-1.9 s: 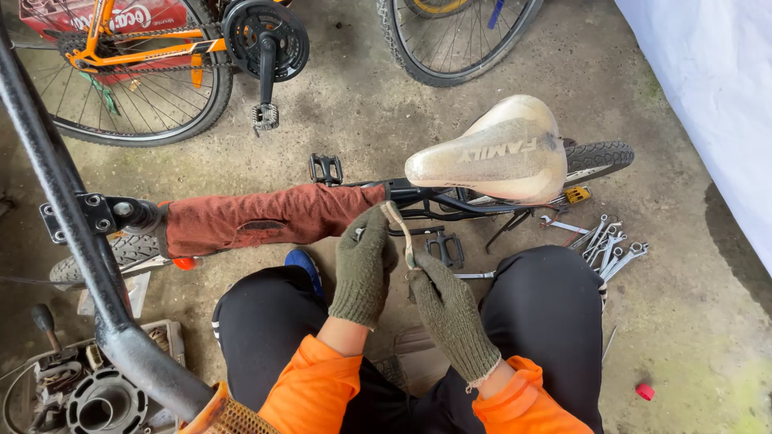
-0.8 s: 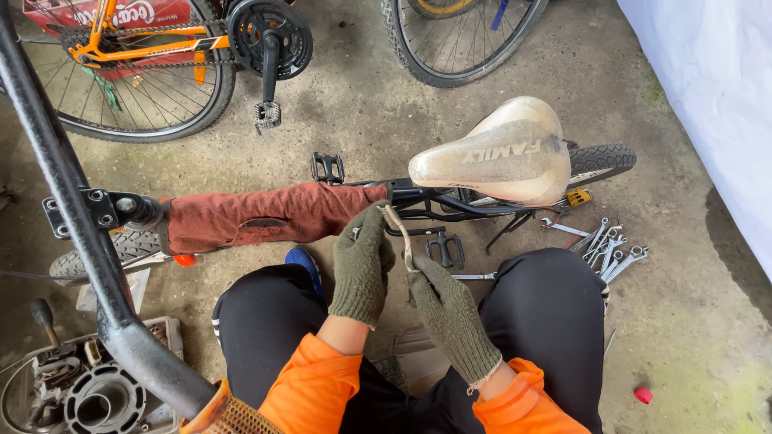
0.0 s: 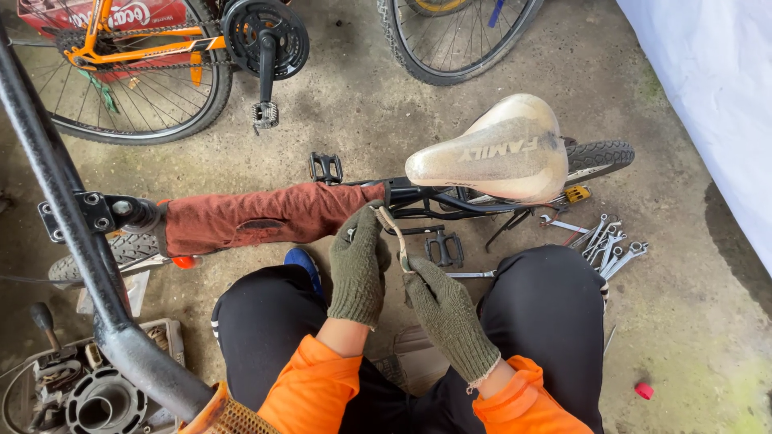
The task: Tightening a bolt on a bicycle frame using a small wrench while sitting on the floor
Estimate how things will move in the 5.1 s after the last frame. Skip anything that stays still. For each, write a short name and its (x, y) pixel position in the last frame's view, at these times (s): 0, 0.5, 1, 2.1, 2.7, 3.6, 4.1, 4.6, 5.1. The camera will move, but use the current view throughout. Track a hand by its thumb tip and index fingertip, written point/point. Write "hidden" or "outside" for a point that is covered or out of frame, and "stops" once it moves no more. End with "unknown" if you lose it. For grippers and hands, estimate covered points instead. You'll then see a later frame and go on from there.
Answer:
left hand: (370, 214)/(383, 209) (392, 219)/(405, 221) (390, 210)/(405, 219) (385, 214)/(398, 221) (384, 214)/(399, 214) (377, 215)/(389, 220) (388, 219)/(402, 223) (386, 214)/(396, 211) (374, 214)/(390, 213)

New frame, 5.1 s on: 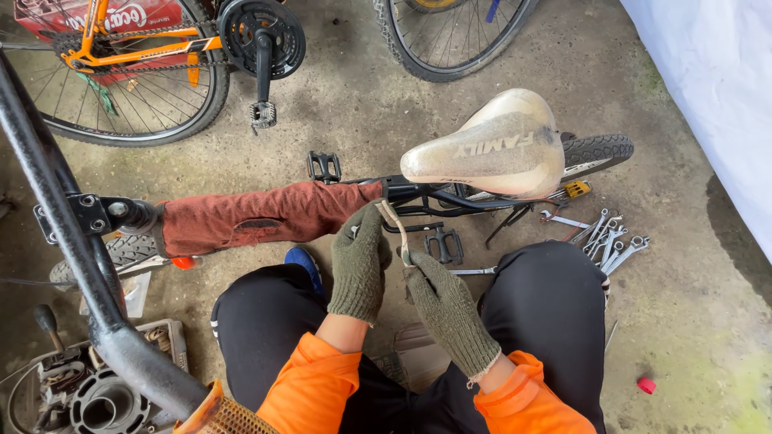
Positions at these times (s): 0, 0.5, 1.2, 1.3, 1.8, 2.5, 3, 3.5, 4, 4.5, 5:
left hand: (371, 212)/(387, 210) (389, 217)/(401, 229) (377, 213)/(389, 217) (390, 220)/(404, 225) (379, 213)/(390, 227) (373, 216)/(388, 214) (382, 216)/(396, 219) (387, 214)/(400, 216) (374, 213)/(389, 214) (387, 214)/(401, 217) (394, 216)/(407, 223)

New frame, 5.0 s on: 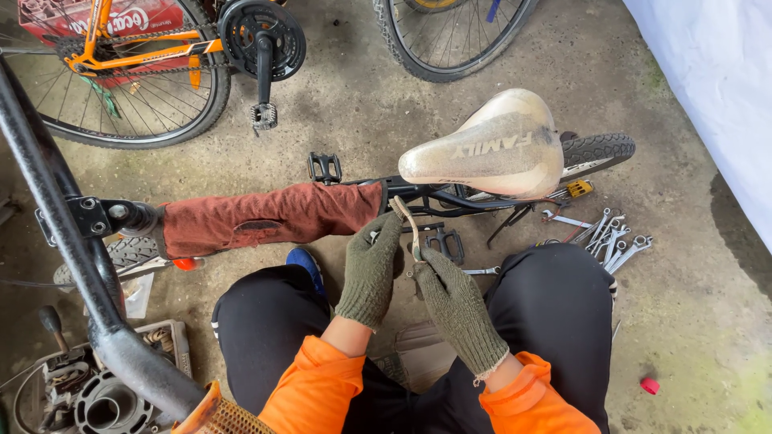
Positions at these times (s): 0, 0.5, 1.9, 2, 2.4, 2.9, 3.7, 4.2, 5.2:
left hand: (393, 219)/(406, 225) (383, 221)/(386, 237) (392, 217)/(398, 231) (391, 216)/(398, 231) (383, 221)/(391, 225) (384, 215)/(386, 235) (386, 217)/(400, 211) (394, 221)/(405, 217) (387, 219)/(399, 215)

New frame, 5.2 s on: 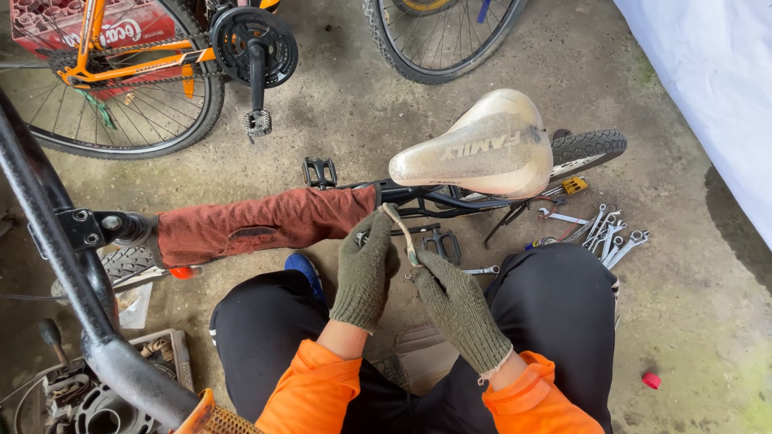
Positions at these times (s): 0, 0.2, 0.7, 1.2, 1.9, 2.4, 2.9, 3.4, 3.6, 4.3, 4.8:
left hand: (381, 220)/(394, 216) (393, 226)/(401, 236) (397, 219)/(402, 229) (381, 211)/(387, 222) (399, 215)/(405, 225) (391, 218)/(393, 228) (385, 214)/(388, 230) (378, 214)/(384, 224) (388, 226)/(401, 226) (375, 215)/(386, 221) (380, 221)/(390, 229)

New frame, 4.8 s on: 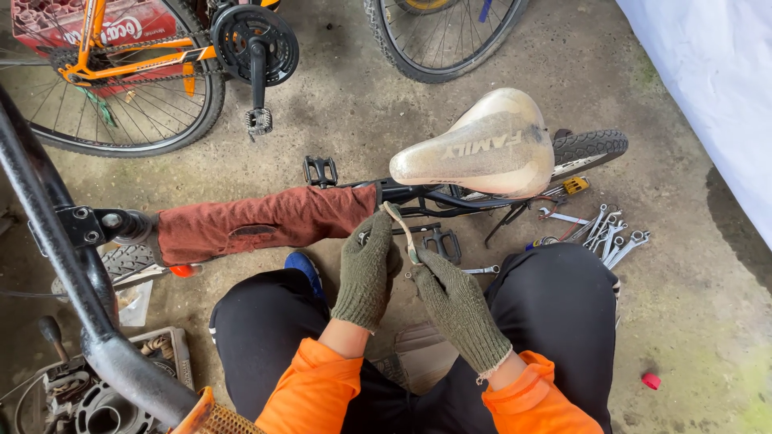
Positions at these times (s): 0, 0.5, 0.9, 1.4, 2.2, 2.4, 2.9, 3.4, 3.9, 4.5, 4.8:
left hand: (381, 219)/(391, 228) (394, 219)/(397, 230) (378, 213)/(383, 219) (391, 219)/(390, 240) (382, 223)/(385, 236) (385, 225)/(391, 234) (371, 219)/(383, 222) (367, 215)/(383, 205) (374, 220)/(383, 225) (386, 225)/(389, 245) (365, 215)/(376, 220)

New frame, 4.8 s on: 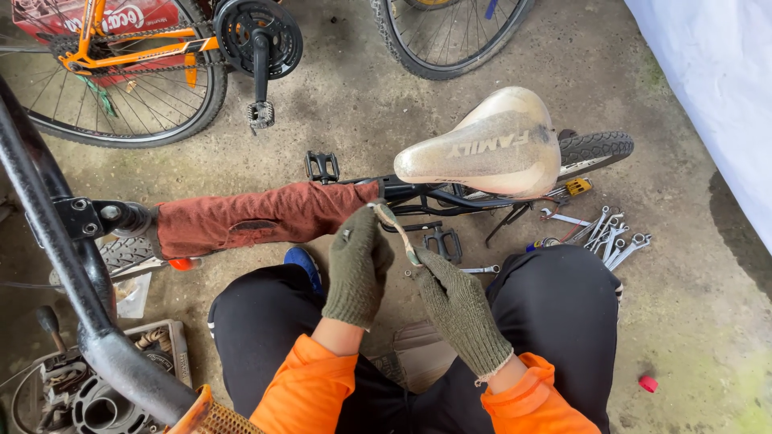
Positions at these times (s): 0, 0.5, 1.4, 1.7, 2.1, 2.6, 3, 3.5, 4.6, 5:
left hand: (369, 213)/(379, 218) (372, 216)/(382, 223) (371, 217)/(381, 224) (385, 223)/(388, 240) (393, 227)/(396, 240) (378, 220)/(381, 233) (387, 222)/(392, 235) (374, 217)/(382, 227) (387, 223)/(393, 235) (391, 224)/(406, 225)

